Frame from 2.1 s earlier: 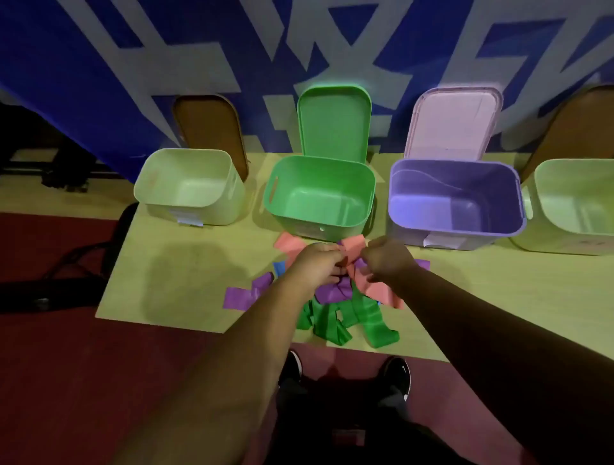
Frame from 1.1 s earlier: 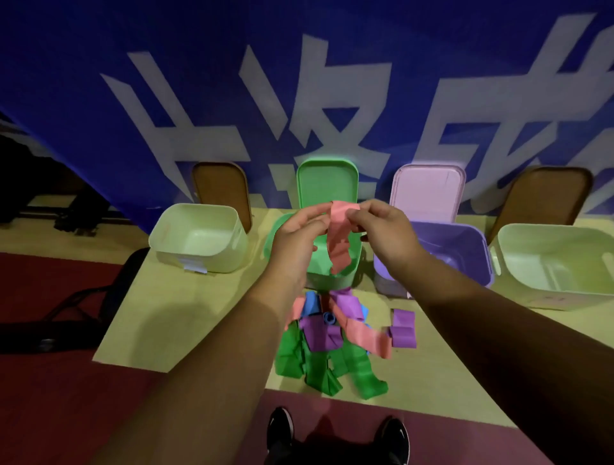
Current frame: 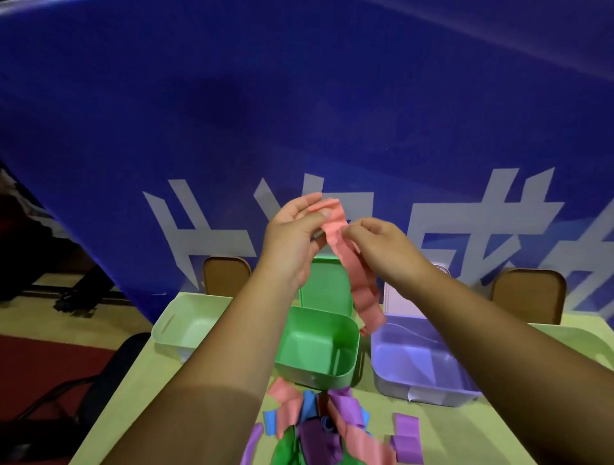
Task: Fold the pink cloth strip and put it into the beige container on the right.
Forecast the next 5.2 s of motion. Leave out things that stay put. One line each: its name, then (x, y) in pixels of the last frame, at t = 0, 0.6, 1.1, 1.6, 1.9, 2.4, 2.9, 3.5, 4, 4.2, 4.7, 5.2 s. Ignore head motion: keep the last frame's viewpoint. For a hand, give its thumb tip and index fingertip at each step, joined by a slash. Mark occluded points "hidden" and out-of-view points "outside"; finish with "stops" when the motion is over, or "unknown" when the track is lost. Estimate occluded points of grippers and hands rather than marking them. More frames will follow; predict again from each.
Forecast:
pink cloth strip: (355, 266) (333, 261) (326, 243) (330, 269) (330, 261) (337, 248) (337, 254) (347, 270) (373, 319) (389, 312) (398, 300) (366, 279)
left hand: (327, 217)/(323, 201) (318, 204)/(325, 191) (311, 211)/(315, 215) (320, 217)/(326, 218) (332, 233)/(333, 245) (314, 227)/(314, 228) (326, 252)/(317, 270) (344, 256)/(314, 293) (359, 247)/(349, 277) (362, 238)/(378, 263) (392, 254)/(393, 256) (356, 230)/(361, 226)
right hand: (348, 229)/(348, 245) (343, 202)/(337, 216) (341, 221)/(341, 226) (350, 228)/(350, 220) (354, 228)/(339, 229) (361, 218)/(357, 223) (386, 233)/(389, 235) (390, 248)/(394, 251) (375, 268)/(380, 269) (374, 266)/(378, 256) (390, 253)/(389, 248) (360, 253)/(360, 252)

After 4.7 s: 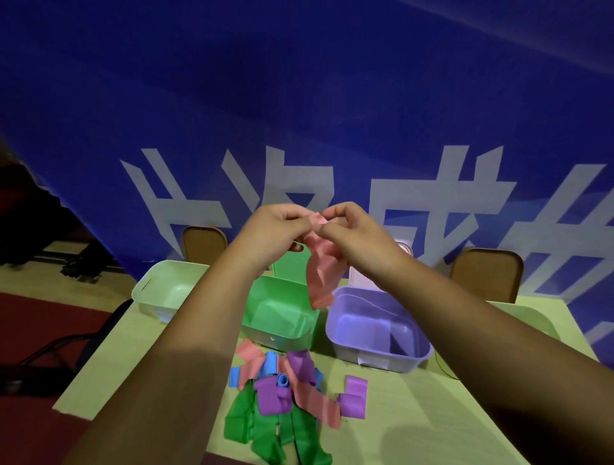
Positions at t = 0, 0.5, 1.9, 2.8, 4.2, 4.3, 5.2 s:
pink cloth strip: (323, 264) (298, 244) (199, 230) (253, 212) (238, 233) (238, 230) (226, 221)
left hand: (321, 221)/(323, 223) (291, 198)/(296, 194) (195, 175)/(202, 164) (236, 263)/(241, 264) (232, 201)/(242, 184) (228, 193)/(239, 175) (227, 165)/(227, 160)
right hand: (316, 219)/(322, 216) (294, 220)/(294, 219) (203, 187)/(204, 195) (269, 161)/(268, 171) (234, 223)/(236, 224) (232, 219)/(236, 224) (225, 196)/(222, 197)

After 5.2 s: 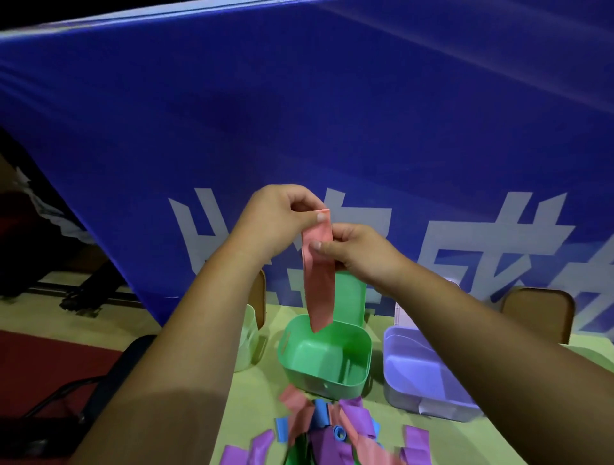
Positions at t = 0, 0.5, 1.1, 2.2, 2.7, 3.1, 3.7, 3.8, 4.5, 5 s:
pink cloth strip: (319, 269) (323, 277) (332, 275) (328, 277) (328, 273) (328, 286) (320, 274) (318, 275) (318, 271) (328, 266)
left hand: (324, 214)/(324, 209) (320, 217)/(328, 212) (322, 215)/(323, 211) (324, 222)/(327, 215) (325, 229)/(324, 218) (321, 233)/(320, 220) (318, 222)/(315, 212) (319, 223)/(316, 211) (320, 224)/(315, 210) (322, 229)/(319, 218)
right hand: (314, 243)/(308, 243) (322, 239)/(317, 236) (333, 215)/(333, 217) (336, 223)/(336, 220) (331, 224)/(333, 223) (330, 230)/(332, 218) (328, 221)/(326, 218) (330, 218)/(327, 219) (332, 217)/(330, 216) (333, 224)/(334, 215)

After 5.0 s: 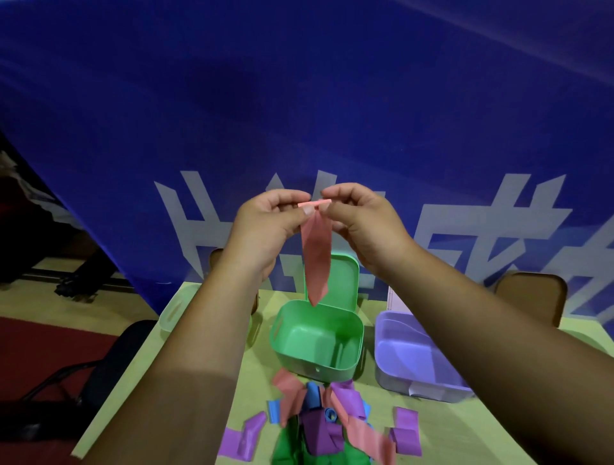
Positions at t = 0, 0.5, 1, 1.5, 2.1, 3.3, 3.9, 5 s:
pink cloth strip: (317, 251) (328, 259) (328, 255) (323, 253) (324, 245) (329, 242) (340, 248) (341, 252)
left hand: (309, 212)/(307, 201) (311, 211)/(309, 201) (316, 215)/(313, 206) (320, 211)/(316, 200) (329, 194)/(327, 182) (330, 191)/(330, 188) (328, 190)/(332, 200) (338, 212)/(331, 197)
right hand: (322, 207)/(323, 198) (325, 213)/(326, 200) (328, 212)/(331, 202) (345, 211)/(341, 211) (356, 203)/(342, 208) (357, 196)/(341, 203) (345, 201)/(339, 214) (352, 205)/(345, 207)

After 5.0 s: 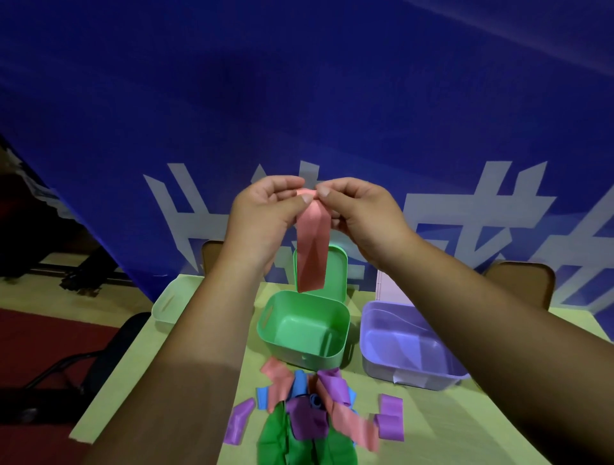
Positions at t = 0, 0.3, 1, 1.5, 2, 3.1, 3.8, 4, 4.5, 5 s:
pink cloth strip: (313, 239) (329, 243) (354, 259) (374, 270) (364, 263) (305, 239) (295, 224) (295, 227) (289, 225) (292, 236)
left hand: (308, 199)/(302, 185) (319, 202)/(313, 197) (351, 226)/(345, 216) (365, 232)/(359, 228) (357, 232)/(349, 228) (303, 219)/(298, 205) (298, 219)/(298, 213) (294, 220)/(295, 215) (296, 220)/(298, 212) (291, 211)/(288, 197)
right hand: (322, 193)/(317, 195) (328, 204)/(326, 194) (361, 223)/(361, 214) (378, 235)/(375, 224) (368, 230)/(365, 223) (325, 221)/(322, 222) (297, 216)/(301, 230) (294, 215)/(299, 231) (298, 213)/(299, 232) (309, 220)/(302, 222)

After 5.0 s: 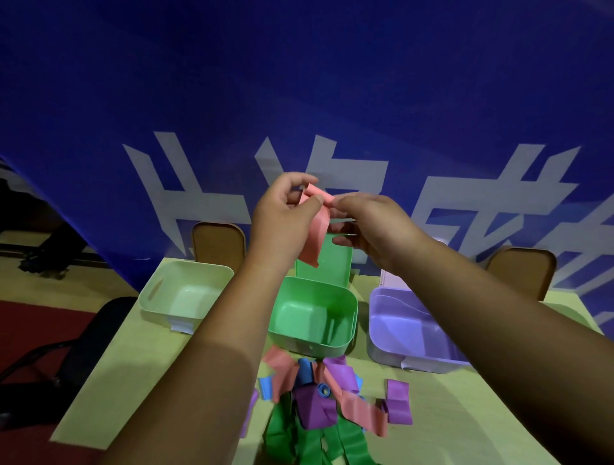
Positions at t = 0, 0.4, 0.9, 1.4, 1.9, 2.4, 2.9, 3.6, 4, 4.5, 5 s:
pink cloth strip: (316, 222) (324, 223) (336, 220) (342, 218) (350, 217) (363, 213) (372, 202) (372, 194) (371, 192) (372, 195) (393, 212)
left hand: (317, 195)/(313, 177) (322, 185)/(318, 185) (326, 195)/(322, 181) (338, 192)/(333, 180) (348, 192)/(342, 183) (357, 189)/(353, 184) (366, 180)/(360, 181) (365, 188)/(360, 178) (365, 191)/(358, 187) (370, 198)/(362, 188) (386, 217)/(377, 201)
right hand: (335, 205)/(325, 207) (341, 193)/(331, 188) (348, 190)/(340, 185) (353, 191)/(347, 192) (360, 192)/(358, 186) (373, 193)/(373, 183) (379, 182)/(377, 175) (383, 183)/(376, 186) (380, 196)/(378, 185) (381, 201)/(381, 190) (396, 218)/(397, 203)

